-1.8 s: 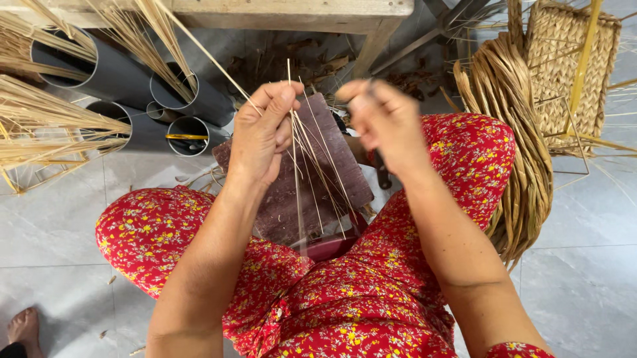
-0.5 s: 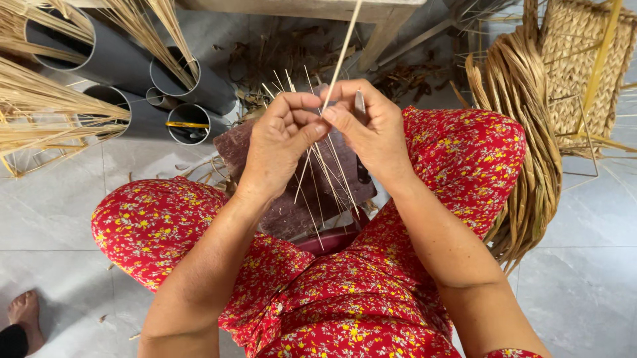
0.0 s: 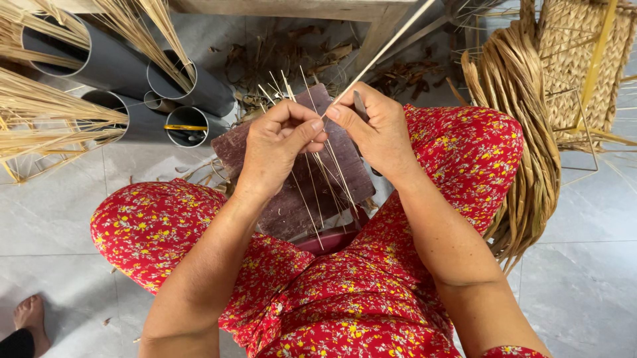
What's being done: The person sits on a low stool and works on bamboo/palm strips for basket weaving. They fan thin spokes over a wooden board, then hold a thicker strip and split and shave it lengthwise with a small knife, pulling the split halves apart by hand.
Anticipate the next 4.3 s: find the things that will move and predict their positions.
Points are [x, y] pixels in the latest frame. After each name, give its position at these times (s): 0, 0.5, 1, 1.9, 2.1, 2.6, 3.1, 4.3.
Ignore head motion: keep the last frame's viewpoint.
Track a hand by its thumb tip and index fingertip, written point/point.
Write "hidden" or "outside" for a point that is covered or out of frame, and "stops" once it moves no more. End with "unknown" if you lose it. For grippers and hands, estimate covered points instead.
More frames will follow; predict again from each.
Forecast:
small black-handled knife: [365, 127] [437, 109] [478, 107] [356, 161] [355, 160] [351, 140] [381, 114] [394, 113]
long pale bamboo strip: [370, 65] [357, 61] [314, 44] [355, 43] [355, 46] [359, 51] [377, 69] [375, 80]
left hand: [317, 121]/[315, 121] [298, 122]/[295, 122] [267, 108]/[266, 108] [320, 128]/[326, 123] [322, 128]/[325, 130] [306, 122]/[321, 137] [297, 134]/[311, 140] [291, 140]/[301, 132]
right hand: [330, 109]/[337, 113] [453, 55]/[461, 73] [511, 45]/[506, 29] [322, 144]/[314, 101] [324, 143]/[311, 107] [336, 126]/[323, 93] [370, 88]/[358, 70] [386, 87]/[375, 71]

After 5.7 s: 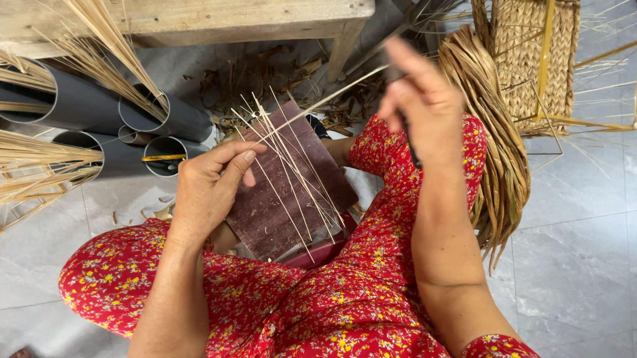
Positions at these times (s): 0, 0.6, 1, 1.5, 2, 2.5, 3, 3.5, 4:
small black-handled knife: [403, 114] [344, 140] [335, 149] [332, 143] [438, 90] [332, 156] [355, 126] [419, 103] [359, 123]
long pale bamboo strip: [321, 103] [342, 89] [323, 85] [344, 82] [332, 76] [334, 88] [345, 88] [301, 77] [336, 92]
left hand: [251, 153]/[261, 144] [267, 151]/[271, 136] [274, 150]/[283, 147] [274, 157]/[286, 154] [257, 148]/[265, 143] [279, 160]/[293, 163] [273, 158]/[282, 156] [253, 147]/[261, 148] [264, 159]/[273, 159]
right hand: [395, 84]/[397, 48] [328, 125]/[316, 101] [316, 136]/[303, 112] [318, 129]/[306, 113] [438, 54]/[432, 32] [311, 141]/[297, 128] [340, 105]/[330, 90] [413, 69]/[412, 42] [347, 100]/[335, 84]

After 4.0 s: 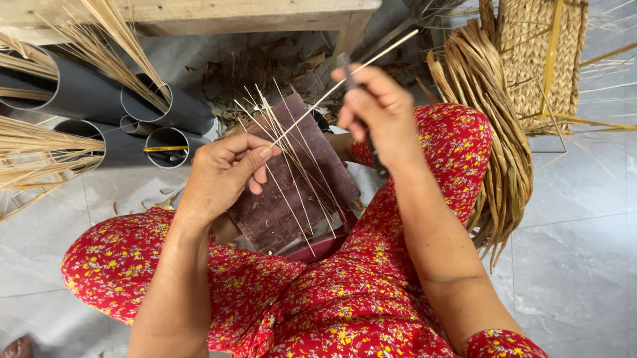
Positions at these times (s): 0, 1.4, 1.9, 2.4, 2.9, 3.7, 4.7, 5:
small black-handled knife: [363, 116] [322, 185] [350, 128] [333, 149] [386, 109] [357, 126] [381, 109] [437, 90]
long pale bamboo strip: [340, 85] [208, 90] [280, 107] [357, 78] [341, 89] [340, 83] [346, 82] [333, 68]
left hand: [267, 151]/[276, 151] [220, 100]/[220, 85] [287, 130]/[293, 120] [289, 141]/[294, 135] [271, 148]/[276, 141] [273, 144]/[276, 139] [277, 142]/[280, 138] [265, 139]/[271, 134]
right hand: [352, 93]/[340, 76] [307, 176]/[283, 168] [342, 105]/[329, 79] [322, 121]/[309, 97] [377, 83]/[370, 60] [343, 102]/[330, 84] [373, 84]/[365, 60] [439, 52]/[437, 24]

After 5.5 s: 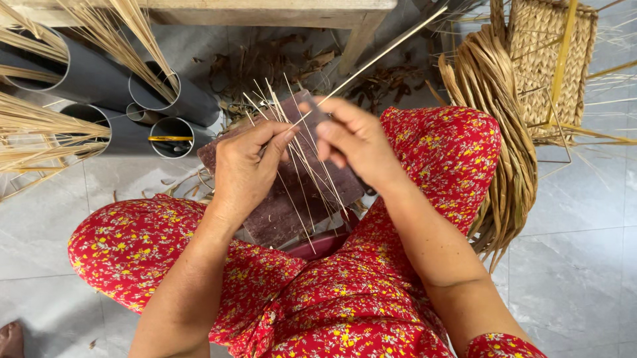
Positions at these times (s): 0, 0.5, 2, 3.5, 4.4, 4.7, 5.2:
small black-handled knife: [338, 143] [436, 95] [332, 146] [447, 108] [435, 104] [398, 109] [337, 144]
long pale bamboo strip: [363, 69] [346, 70] [337, 71] hidden hidden hidden hidden
bunch of thin bamboo strips: [297, 153] [297, 153] [297, 153] [282, 150] [242, 122] [268, 85] [330, 105]
left hand: [290, 133]/[293, 128] [280, 129]/[280, 126] [282, 135]/[293, 140] [289, 155]/[278, 159] [271, 124]/[274, 121] [290, 125]/[295, 122] [310, 157]/[313, 155]
right hand: [321, 124]/[306, 106] [441, 57]/[440, 30] [311, 135]/[295, 108] [463, 68]/[452, 64] [444, 69]/[431, 57] [391, 80]/[382, 63] [303, 138]/[299, 138]

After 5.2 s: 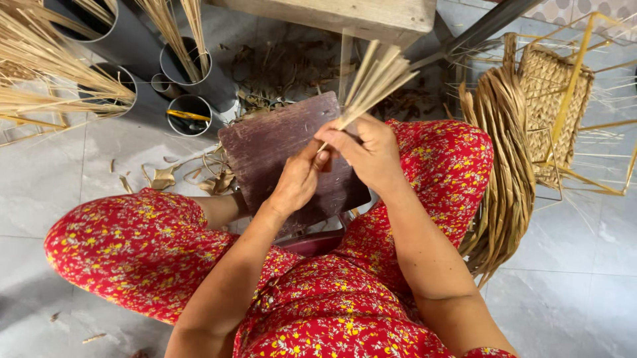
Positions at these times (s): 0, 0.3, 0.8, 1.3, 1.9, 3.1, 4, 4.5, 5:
small black-handled knife: [360, 144] [477, 120] [457, 118] [442, 126] [358, 139] [410, 142] [454, 126] [373, 111] [334, 103]
bunch of thin bamboo strips: [356, 107] [480, 89] [464, 92] [468, 102] [348, 116] [420, 115] [298, 109] [143, 94] [98, 134]
left hand: [325, 154]/[328, 153] [288, 164]/[292, 159] [309, 125]/[320, 129] [331, 161]/[316, 113] [337, 147]/[344, 129] [300, 120]/[298, 112] [301, 130]/[312, 132] [135, 91]/[152, 100] [79, 127]/[116, 122]
right hand: [330, 133]/[325, 132] [507, 71]/[486, 84] [486, 79]/[465, 87] [426, 105]/[413, 111] [332, 139]/[328, 125] [386, 121]/[379, 121] [449, 92]/[442, 84] [346, 101]/[346, 102] [320, 101]/[319, 101]

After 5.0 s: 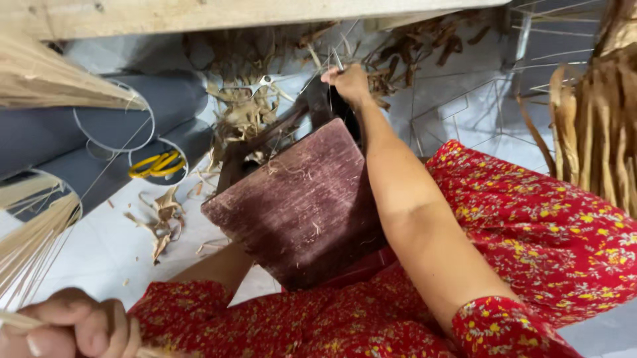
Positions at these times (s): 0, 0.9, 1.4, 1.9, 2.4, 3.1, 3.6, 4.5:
small black-handled knife: [336, 72] [548, 97] [529, 209] [478, 178] [423, 194] [408, 259] [408, 203] [357, 222]
bunch of thin bamboo strips: [60, 333] [215, 235] [322, 178] [322, 162] [277, 172] [299, 190] [299, 209] [293, 189]
thin pale bamboo sliver: [320, 70] [420, 120] [462, 194] [456, 152] [350, 127] [351, 176] [340, 223] [326, 194]
left hand: [33, 336]/[71, 313] [229, 257]/[251, 235] [335, 206]/[337, 195] [345, 198]/[351, 179] [303, 200]/[311, 186] [322, 228]/[324, 209] [327, 234]/[333, 226] [326, 196]/[334, 182]
right hand: [317, 73]/[316, 71] [488, 63]/[472, 38] [545, 170]/[524, 134] [500, 129]/[483, 102] [425, 155]/[394, 118] [419, 272]/[401, 210] [410, 210]/[405, 165] [331, 223]/[331, 216]

